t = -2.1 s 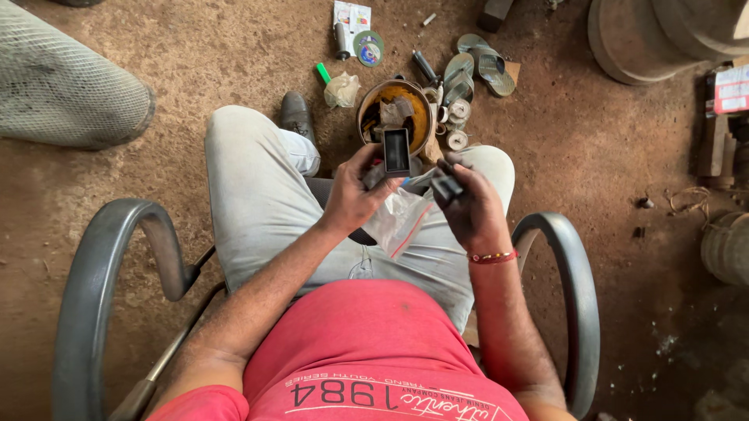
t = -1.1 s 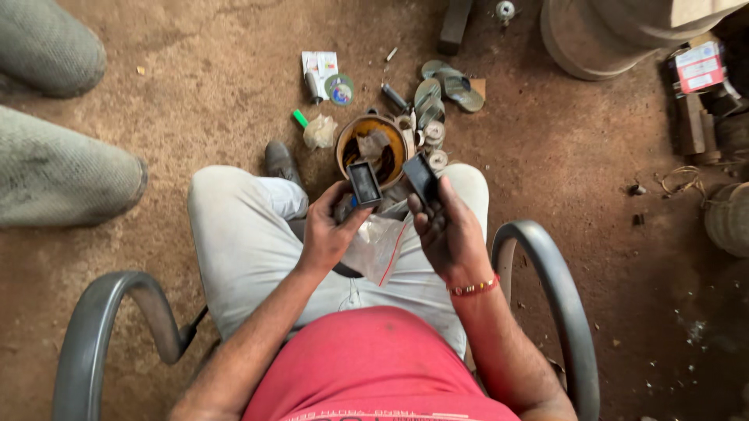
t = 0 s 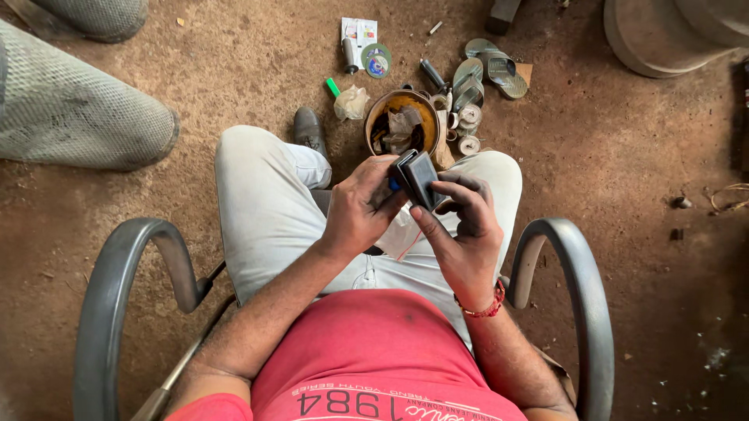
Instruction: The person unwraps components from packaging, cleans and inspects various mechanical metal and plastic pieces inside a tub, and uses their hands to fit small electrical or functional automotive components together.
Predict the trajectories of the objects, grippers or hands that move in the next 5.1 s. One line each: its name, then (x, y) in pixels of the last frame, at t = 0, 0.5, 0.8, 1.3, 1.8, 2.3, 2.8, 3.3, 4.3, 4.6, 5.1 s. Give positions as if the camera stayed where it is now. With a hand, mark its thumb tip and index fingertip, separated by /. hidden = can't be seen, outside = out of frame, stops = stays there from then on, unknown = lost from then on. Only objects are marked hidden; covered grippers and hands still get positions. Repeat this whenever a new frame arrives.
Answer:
black stamp with blue handle: (401, 175) (409, 185) (401, 191) (394, 184) (395, 183) (423, 183) (429, 180) (427, 177) (400, 198) stops
black rectangular stamp cap: (424, 180) (422, 184) (413, 192) (408, 200) (398, 192) (416, 206) (420, 204) (419, 199) (418, 199) (414, 198) (413, 195)
clear zip bag with red stripe: (400, 235) (396, 229) (399, 254) (395, 253) (394, 257) (412, 253) (410, 253) (411, 254) (372, 253) (368, 257) (365, 251)
left hand: (409, 192)/(403, 161) (407, 196)/(408, 165) (406, 214)/(404, 174) (408, 213)/(401, 178) (400, 202)/(404, 173) (403, 216)/(414, 181) (406, 207)/(411, 169) (408, 207)/(408, 165) (412, 219)/(404, 189) (407, 214)/(404, 196) (409, 221)/(404, 190)
right hand: (415, 213)/(436, 184) (417, 209)/(435, 185) (410, 217)/(431, 186) (425, 216)/(435, 188) (413, 216)/(421, 191) (420, 226)/(435, 194) (423, 222)/(442, 185) (426, 220)/(437, 184) (437, 197)/(428, 185) (425, 208)/(422, 188) (423, 213)/(422, 191)

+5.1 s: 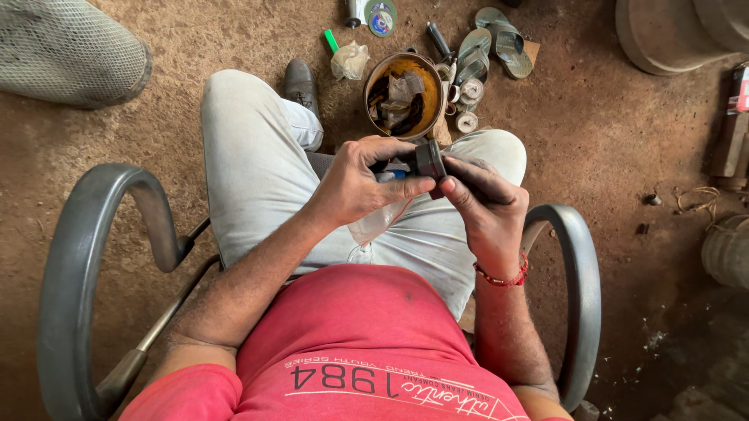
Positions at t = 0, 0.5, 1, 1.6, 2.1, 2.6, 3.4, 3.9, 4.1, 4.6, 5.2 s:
black stamp with blue handle: (417, 163) (417, 161) (431, 176) (423, 188) (423, 186) (430, 186) (425, 177) (423, 172) (422, 172) (428, 174) (431, 168)
clear zip bag with red stripe: (377, 220) (384, 219) (397, 238) (398, 227) (390, 230) (430, 238) (395, 212) (375, 219) (375, 219) (388, 222) (387, 214)
left hand: (428, 191)/(424, 156) (433, 182)/(427, 152) (440, 185)/(433, 154) (430, 182)/(432, 150) (429, 181)/(429, 150) (422, 171)/(433, 144) (433, 174)/(438, 130) (427, 173)/(431, 136) (425, 170)/(429, 138) (422, 162)/(430, 140) (427, 173)/(431, 129)
right hand: (443, 183)/(444, 159) (422, 185)/(443, 149) (437, 184)/(456, 149) (433, 189)/(449, 153) (437, 181)/(446, 155) (435, 192)/(463, 147) (454, 179)/(455, 154) (451, 179)/(457, 159) (447, 181)/(458, 155) (437, 182)/(462, 149) (464, 178)/(464, 165)

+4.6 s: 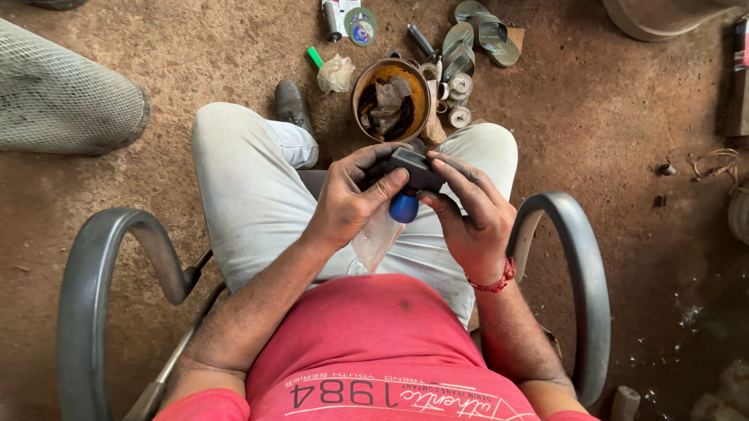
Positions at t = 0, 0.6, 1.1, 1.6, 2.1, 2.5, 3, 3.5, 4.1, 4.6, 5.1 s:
black stamp with blue handle: (410, 187) (412, 181) (405, 180) (395, 183) (405, 189) (416, 186) (455, 157) (422, 197) (439, 223) (424, 193) (414, 198)
black rectangular stamp cap: (418, 166) (422, 164) (417, 164) (408, 168) (414, 169) (421, 164) (448, 140) (413, 179) (419, 177) (424, 175) (409, 183)
clear zip bag with red stripe: (377, 237) (375, 230) (370, 230) (362, 233) (384, 242) (374, 222) (371, 203) (377, 186) (403, 202) (384, 163) (381, 174)
left hand: (402, 176)/(409, 153) (408, 186)/(407, 143) (406, 184)/(402, 145) (397, 180)/(397, 143) (399, 172)/(408, 151) (403, 178)/(400, 154) (361, 134)/(371, 129) (352, 139)/(354, 127) (379, 182)/(399, 148) (367, 157)/(369, 147) (382, 169)/(365, 174)
right hand: (418, 194)/(436, 160) (444, 187)/(444, 173) (432, 190)/(437, 172) (413, 198)/(422, 165) (416, 190)/(432, 162) (430, 184)/(436, 156) (470, 163)/(466, 142) (431, 170)/(413, 164) (423, 186)/(397, 173) (421, 182)/(419, 166) (386, 193)/(395, 172)

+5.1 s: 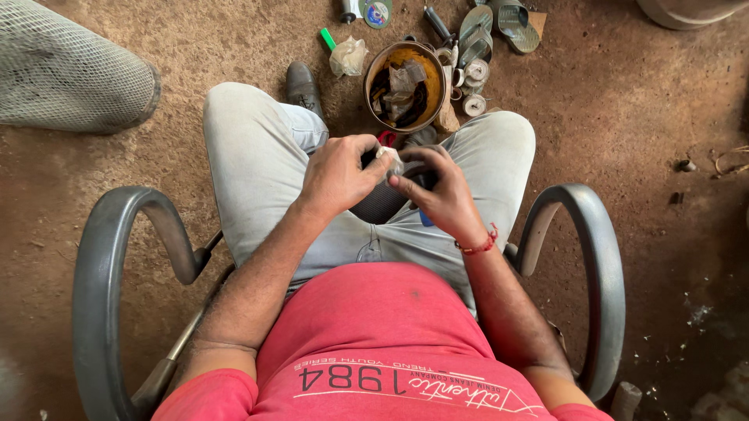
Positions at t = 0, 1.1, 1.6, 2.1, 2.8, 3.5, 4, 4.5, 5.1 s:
black stamp with blue handle: (424, 187) (431, 186) (448, 197) (414, 181) (433, 199) (437, 197) (434, 174) (409, 184) (414, 175)
black rectangular stamp cap: (419, 172) (428, 170) (421, 167) (413, 165) (435, 169) (440, 165) (433, 158) (404, 172) (405, 163)
clear zip bag with red stripe: (391, 161) (398, 142) (409, 143) (402, 148) (395, 155) (404, 153) (397, 178) (393, 173) (389, 149)
left hand: (393, 157)/(375, 161) (402, 160)/(404, 165) (394, 155)/(382, 158) (399, 170)/(397, 168) (398, 163)/(391, 146) (391, 167)/(398, 148) (394, 175)/(407, 147) (394, 157)/(392, 148) (395, 154)/(392, 148)
right hand: (396, 182)/(405, 160) (403, 175)/(413, 164) (432, 159)/(433, 157) (409, 182)/(415, 138) (410, 176)/(416, 159) (417, 167)/(422, 167) (422, 180)/(441, 133) (399, 187)/(408, 145) (402, 181)/(415, 150)

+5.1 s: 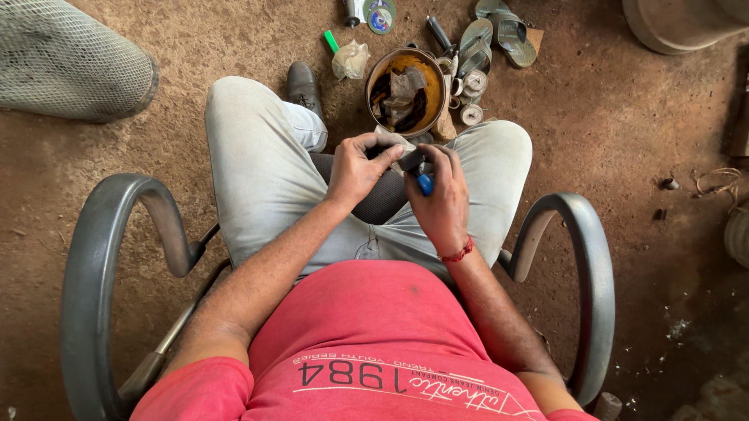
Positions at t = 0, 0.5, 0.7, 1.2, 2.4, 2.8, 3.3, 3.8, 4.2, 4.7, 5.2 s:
black stamp with blue handle: (419, 172) (413, 176) (412, 175) (411, 172) (400, 147) (408, 151) (394, 159) (399, 159) (403, 159) (410, 170) (418, 172)
clear zip bag with red stripe: (396, 145) (399, 147) (398, 142) (401, 134) (401, 151) (409, 158) (392, 164) (399, 164) (402, 163) (411, 176) (414, 174)
left hand: (400, 150)/(397, 144) (400, 152)/(400, 148) (404, 160)/(403, 149) (402, 153)/(401, 145) (380, 137)/(392, 130) (387, 137)/(392, 130) (382, 126)/(386, 129) (386, 134)/(390, 128) (384, 133)/(388, 127) (420, 141)/(421, 131) (426, 144)/(429, 135)
right hand: (406, 177)/(422, 147) (407, 182)/(410, 152) (407, 182)/(419, 140) (403, 179)/(421, 141) (419, 167)/(423, 162) (428, 165)/(433, 162) (426, 179)/(433, 183) (439, 181)/(441, 181) (447, 181)/(453, 184) (437, 186)/(445, 156) (437, 165)/(439, 160)

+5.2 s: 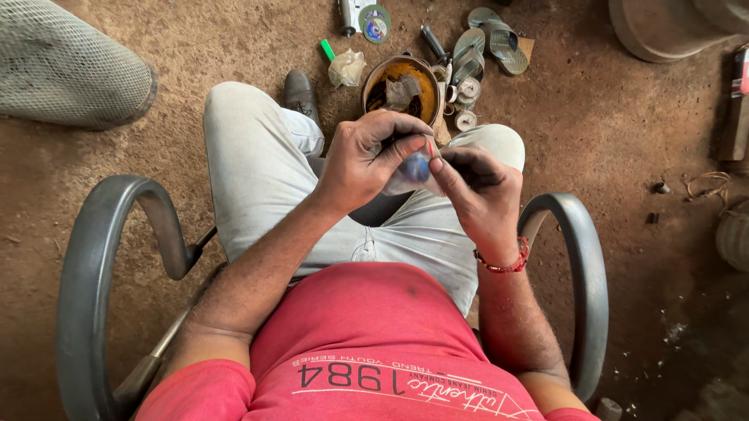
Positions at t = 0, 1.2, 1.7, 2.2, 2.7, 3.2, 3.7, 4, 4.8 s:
left hand: (422, 141)/(425, 132) (406, 131)/(405, 125) (405, 134)/(413, 132) (402, 133)/(409, 129) (404, 130)/(409, 129) (420, 154)/(420, 150) (411, 147)/(411, 149) (416, 152)/(413, 153) (415, 144)/(414, 152)
right hand: (434, 163)/(435, 158) (430, 175)/(436, 167) (446, 169)/(447, 166) (446, 169)/(449, 170) (444, 170)/(448, 168) (426, 163)/(432, 152) (428, 169)/(434, 164) (427, 176)/(434, 169) (429, 177)/(440, 170)

